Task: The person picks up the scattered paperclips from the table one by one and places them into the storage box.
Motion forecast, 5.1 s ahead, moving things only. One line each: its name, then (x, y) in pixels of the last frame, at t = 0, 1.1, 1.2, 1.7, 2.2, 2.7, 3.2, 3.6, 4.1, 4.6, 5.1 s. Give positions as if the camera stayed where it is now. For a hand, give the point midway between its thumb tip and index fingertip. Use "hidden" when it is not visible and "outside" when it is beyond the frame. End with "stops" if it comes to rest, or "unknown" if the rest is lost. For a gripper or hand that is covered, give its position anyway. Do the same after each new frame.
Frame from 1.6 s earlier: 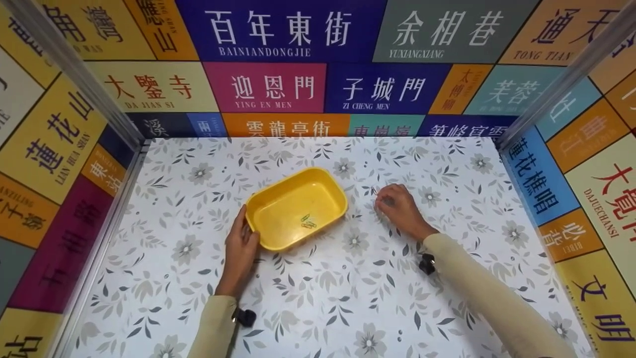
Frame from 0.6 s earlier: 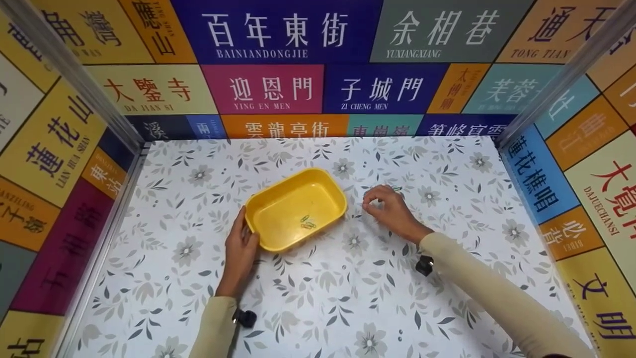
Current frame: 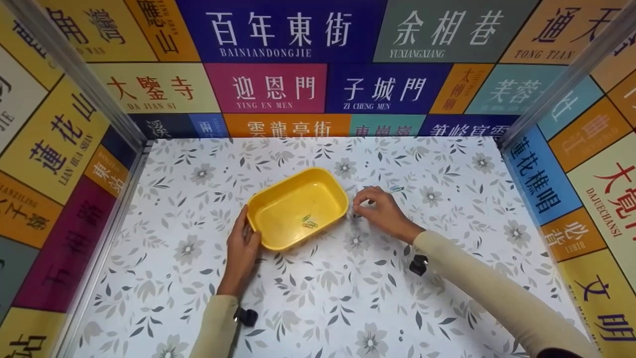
light purple paperclip: (355, 215) (333, 209) (329, 208) (319, 202) (313, 202) (307, 200) (297, 206) (291, 210) stops
right hand: (360, 203) (340, 203) (337, 202) (328, 197) (322, 197) (316, 193) (304, 197) (296, 202) (296, 204) (306, 197) (336, 190)

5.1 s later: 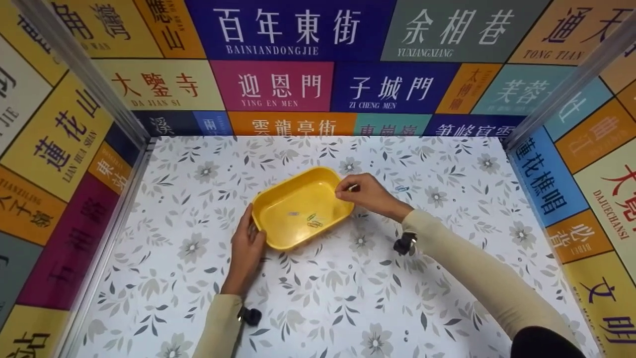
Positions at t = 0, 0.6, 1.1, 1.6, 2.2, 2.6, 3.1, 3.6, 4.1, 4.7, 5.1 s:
pale paperclip: hidden hidden hidden hidden hidden hidden hidden (392, 206) (391, 211) (376, 206) (361, 207)
right hand: (342, 190) (389, 196) (410, 200) (416, 204) (406, 202) (401, 199) (398, 199) (400, 201) (399, 203) (383, 199) (368, 200)

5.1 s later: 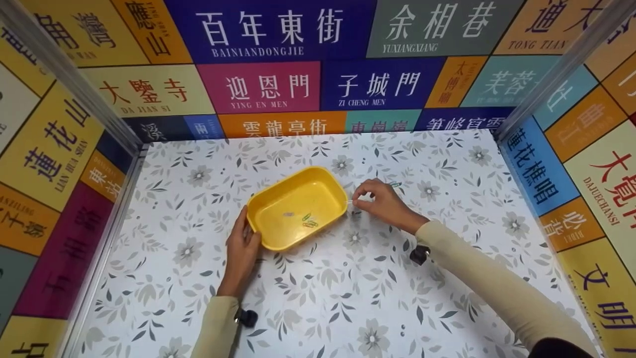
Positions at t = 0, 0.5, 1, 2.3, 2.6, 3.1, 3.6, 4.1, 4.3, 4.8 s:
pale paperclip: (353, 204) (341, 205) (326, 209) (297, 212) (293, 211) stops
right hand: (359, 197) (348, 200) (336, 204) (306, 207) (302, 205) (300, 203) (312, 199) (328, 194) (338, 190) (360, 187)

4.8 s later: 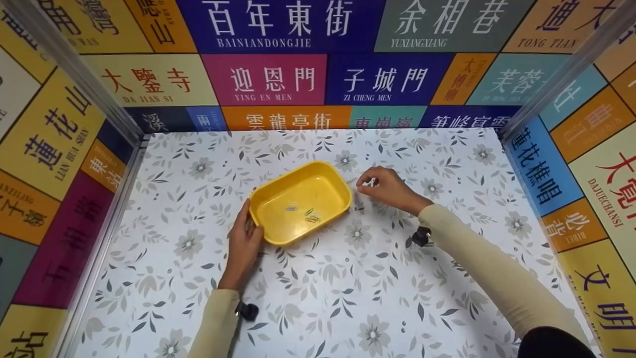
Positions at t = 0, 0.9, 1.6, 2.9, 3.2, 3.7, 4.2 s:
right hand: (363, 183) (402, 197) (418, 204) (421, 211) (422, 209) (420, 206) (410, 202)

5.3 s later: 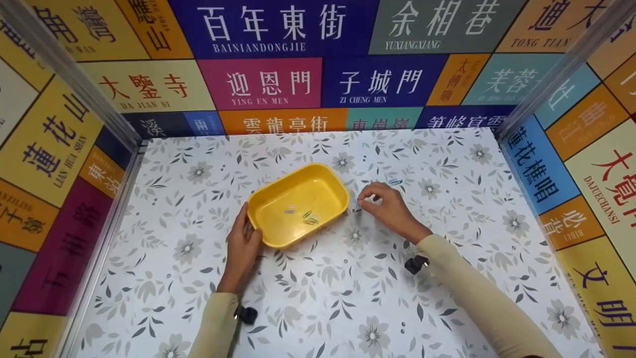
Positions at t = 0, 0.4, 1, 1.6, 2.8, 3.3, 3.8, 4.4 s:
lavender blue paperclip: (356, 206) (340, 203) (329, 203) (321, 204) (307, 209) (301, 217) (292, 221) (289, 224)
right hand: (365, 198) (349, 199) (339, 199) (331, 199) (316, 203) (308, 209) (297, 215) (295, 217)

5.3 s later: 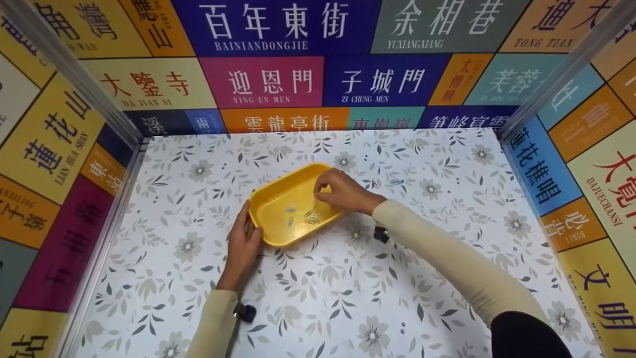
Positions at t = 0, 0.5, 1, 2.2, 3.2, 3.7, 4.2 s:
right hand: (322, 192) (336, 181) (350, 176) (374, 179) (380, 182) stops

